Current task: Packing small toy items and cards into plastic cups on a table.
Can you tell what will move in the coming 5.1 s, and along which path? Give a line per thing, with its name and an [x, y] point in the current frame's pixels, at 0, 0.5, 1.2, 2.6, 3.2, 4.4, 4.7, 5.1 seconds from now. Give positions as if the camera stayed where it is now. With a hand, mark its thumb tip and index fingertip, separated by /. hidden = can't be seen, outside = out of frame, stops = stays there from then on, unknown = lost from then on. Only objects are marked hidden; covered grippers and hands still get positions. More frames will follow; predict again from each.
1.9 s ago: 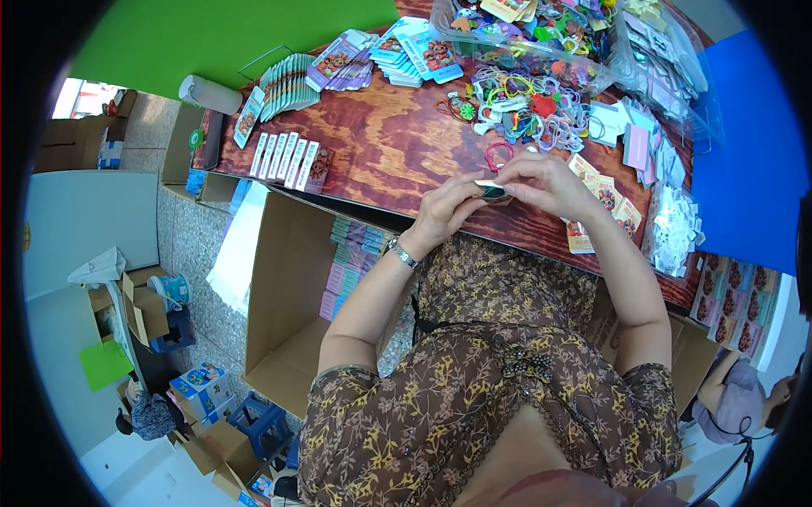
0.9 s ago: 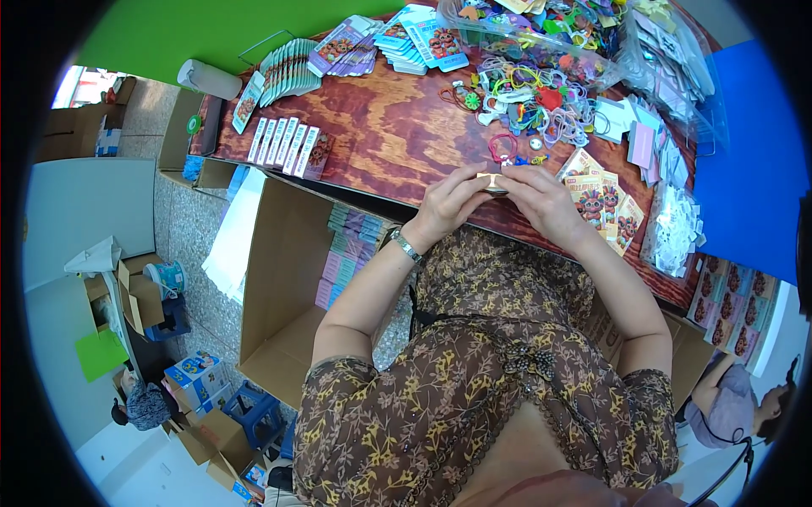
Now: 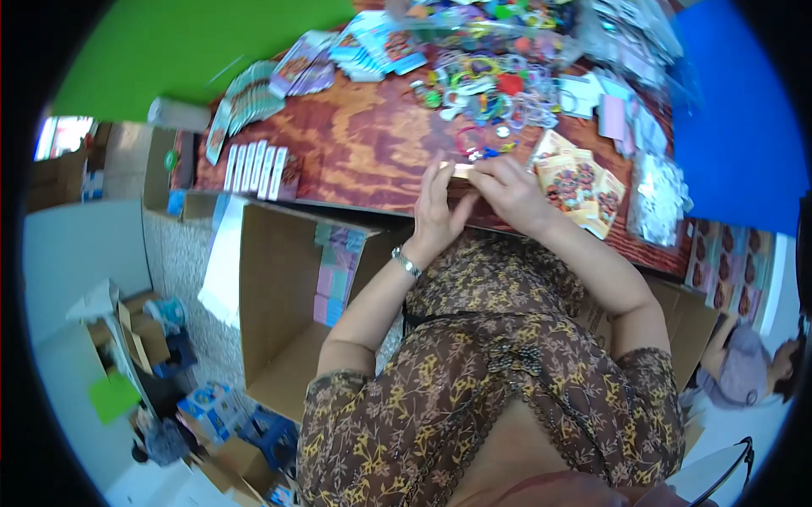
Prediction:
yellow cartoon toy box: [463, 176] [347, 163] stops
yellow cartoon toy box: hidden [550, 169] [475, 184] [475, 171] [466, 203] [458, 199] [469, 169] [466, 161]
bunch of yellow sticker cards: hidden hidden hidden outside outside outside [701, 168] [655, 183]
left hand: [470, 194]/[457, 166] [385, 164]/[370, 125] [498, 196]/[459, 145] [484, 186]/[457, 145] [476, 208]/[445, 169] [466, 215]/[441, 182] [478, 188]/[453, 144] [476, 183]/[450, 140]
right hand: [482, 190]/[475, 176] [548, 184]/[550, 154] [494, 156]/[489, 144] [527, 140]/[529, 126] outside outside [697, 168]/[701, 160] [652, 174]/[661, 173]

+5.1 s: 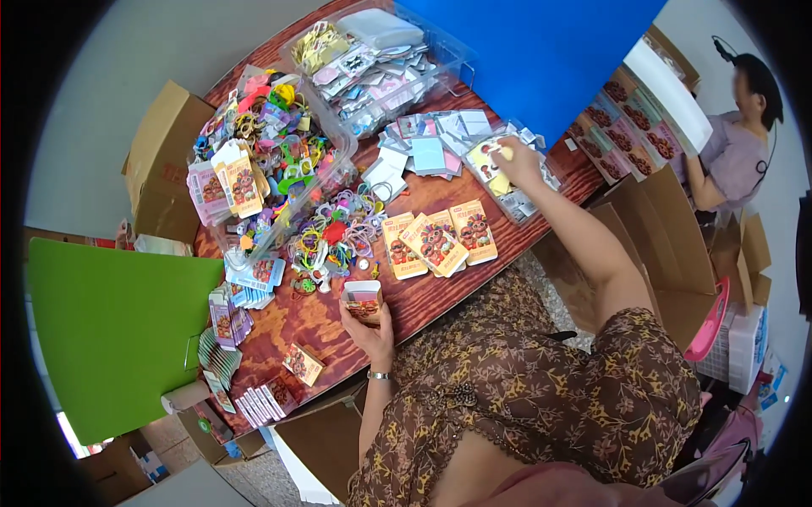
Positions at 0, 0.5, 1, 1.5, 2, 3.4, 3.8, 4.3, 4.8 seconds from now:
yellow cartoon toy box: [363, 300] [358, 302] [383, 287] [381, 300] [382, 304] [384, 302] [383, 295] [385, 279] [375, 301]
small silver packet: hidden hidden hidden hidden hidden [529, 163] [528, 156] [382, 265] hidden
left hand: [383, 305]/[340, 299] [377, 305]/[337, 301] [401, 292]/[360, 287] [402, 300]/[361, 295] [403, 301]/[360, 295] [403, 300]/[360, 295] [404, 297]/[360, 292] [399, 290]/[359, 283] [393, 306]/[348, 307]
right hand: [493, 153]/[500, 140] [521, 151]/[520, 136] [456, 205]/[448, 198] [510, 186]/[504, 168] [509, 173]/[508, 165] [529, 171]/[533, 167] [527, 158]/[536, 153] [392, 257]/[389, 251] [354, 281]/[354, 273]

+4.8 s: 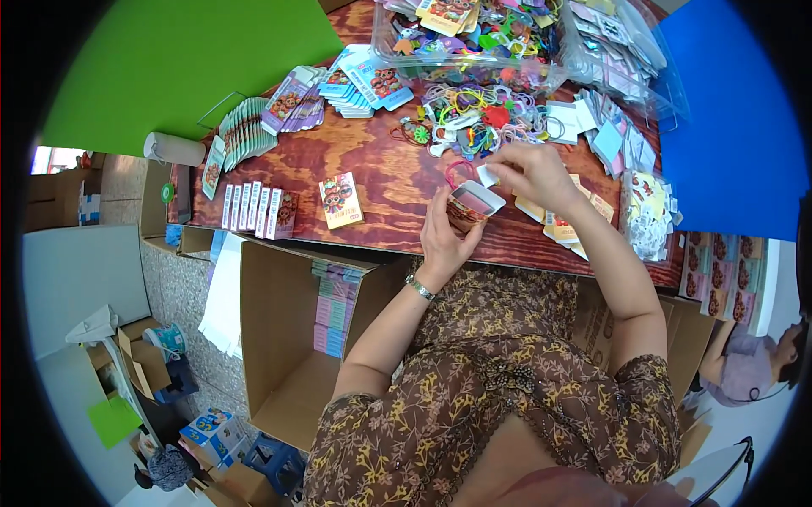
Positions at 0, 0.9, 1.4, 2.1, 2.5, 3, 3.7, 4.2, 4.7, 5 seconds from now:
yellow cartoon toy box: [472, 205] [460, 218] [455, 234] [450, 210] [455, 206] [454, 210] [456, 208] [464, 212] [465, 218] [463, 221]
bright pink cord bracelet: [459, 174] [459, 174] [458, 175] [461, 159] [456, 199] [450, 206] [451, 203] hidden hidden hidden
left hand: [480, 223]/[445, 187] [468, 237]/[436, 202] [465, 245]/[432, 212] [465, 226]/[427, 195] [471, 214]/[435, 184] [473, 218]/[439, 187] [474, 217]/[429, 187] [480, 224]/[439, 194] [452, 234]/[447, 212] [451, 236]/[450, 222]
right hand: [491, 171]/[493, 165] [492, 181]/[484, 169] [485, 177]/[474, 170] [476, 167]/[469, 160] [471, 193]/[466, 183] [471, 201]/[456, 185] [475, 210]/[467, 194] [481, 216]/[485, 199] [486, 222]/[480, 207] [485, 226]/[478, 215]

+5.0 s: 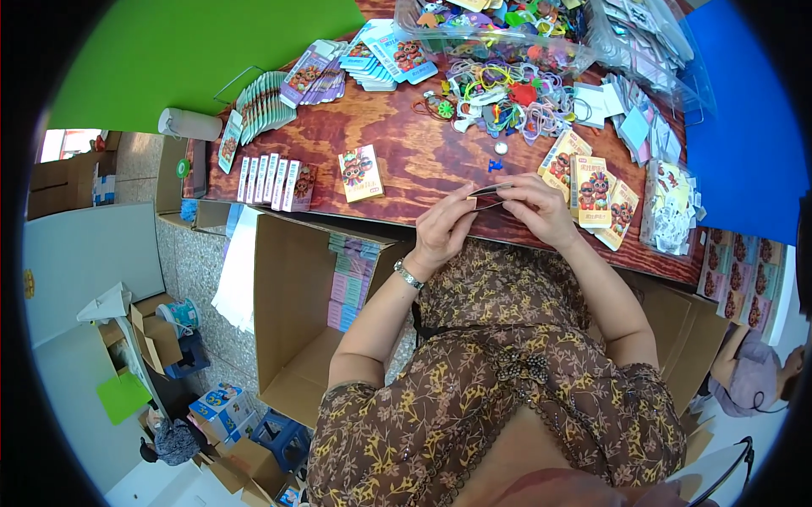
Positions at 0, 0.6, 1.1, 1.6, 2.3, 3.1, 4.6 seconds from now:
yellow cartoon toy box: [487, 198] [487, 198] [478, 192] [489, 191] [437, 172] [379, 179] [379, 179]
yellow cartoon toy box: [591, 191] [591, 191] [591, 191] [591, 191] [591, 191] [562, 196] [503, 178]
left hand: [473, 213]/[472, 199] [472, 207]/[474, 191] [474, 204]/[463, 183] [477, 203]/[477, 188] [453, 176]/[426, 144] [538, 236]/[511, 173] [503, 192]/[479, 152]
right hand: [508, 205]/[502, 193] [502, 183]/[496, 181] [504, 200]/[488, 189] [512, 202]/[497, 187] [547, 186]/[542, 157] [567, 168]/[565, 162] [553, 169]/[549, 154]

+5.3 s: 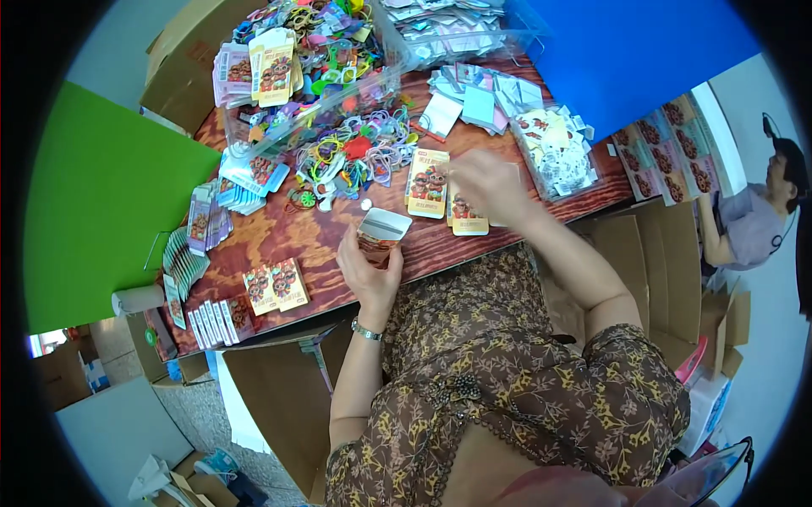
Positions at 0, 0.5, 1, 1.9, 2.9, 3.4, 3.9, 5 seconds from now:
left hand: [391, 247]/[353, 225] [392, 250]/[357, 225] [388, 252]/[347, 228] [554, 143]/[549, 137] [555, 123]/[552, 106] [532, 132]/[535, 121] [556, 131]/[551, 124] [379, 253]/[341, 218]
right hand: [459, 184]/[449, 172] [554, 138]/[572, 125] [569, 134]/[573, 125] [574, 128]/[567, 120] [569, 120]/[569, 119] [547, 143]/[558, 134] [574, 130]/[572, 129] [569, 144]/[567, 134]

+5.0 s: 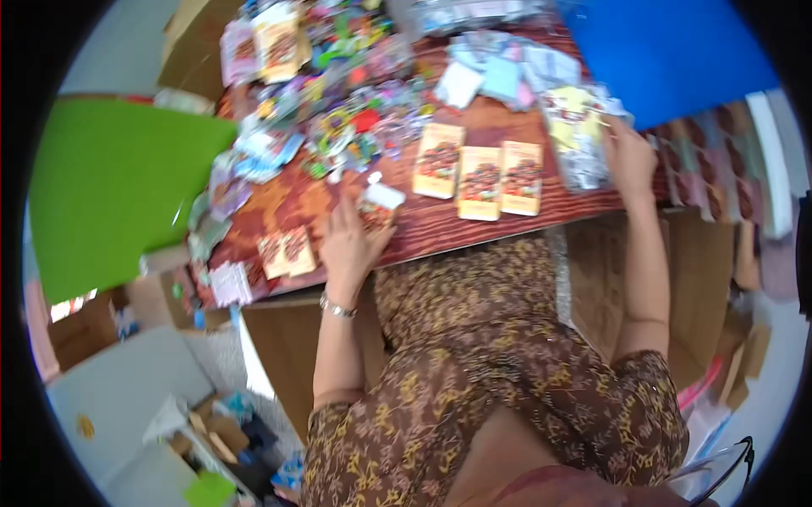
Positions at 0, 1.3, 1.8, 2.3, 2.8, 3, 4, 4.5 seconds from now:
yellow cartoon toy box: [378, 209] [380, 208] [385, 209] [389, 209] [406, 195] [389, 200] [370, 210] [365, 198]
small silver packet: hidden hidden hidden [572, 123] [418, 173] [384, 202] hidden hidden
pale pink cord bracelet: hidden hidden hidden hidden hidden hidden [386, 103] [349, 167]
left hand: [387, 225]/[348, 190] [396, 229]/[358, 195] [398, 227]/[361, 194] [402, 228]/[366, 196] [423, 210]/[382, 188] [409, 218]/[364, 199] [392, 220]/[343, 206] [388, 204]/[342, 197]
right hand: [605, 131]/[605, 119] [587, 157]/[590, 149] [591, 129]/[593, 124] [570, 129]/[573, 120] [420, 178]/[420, 165] [397, 217]/[396, 196] [387, 101]/[386, 95] [352, 162]/[349, 154]

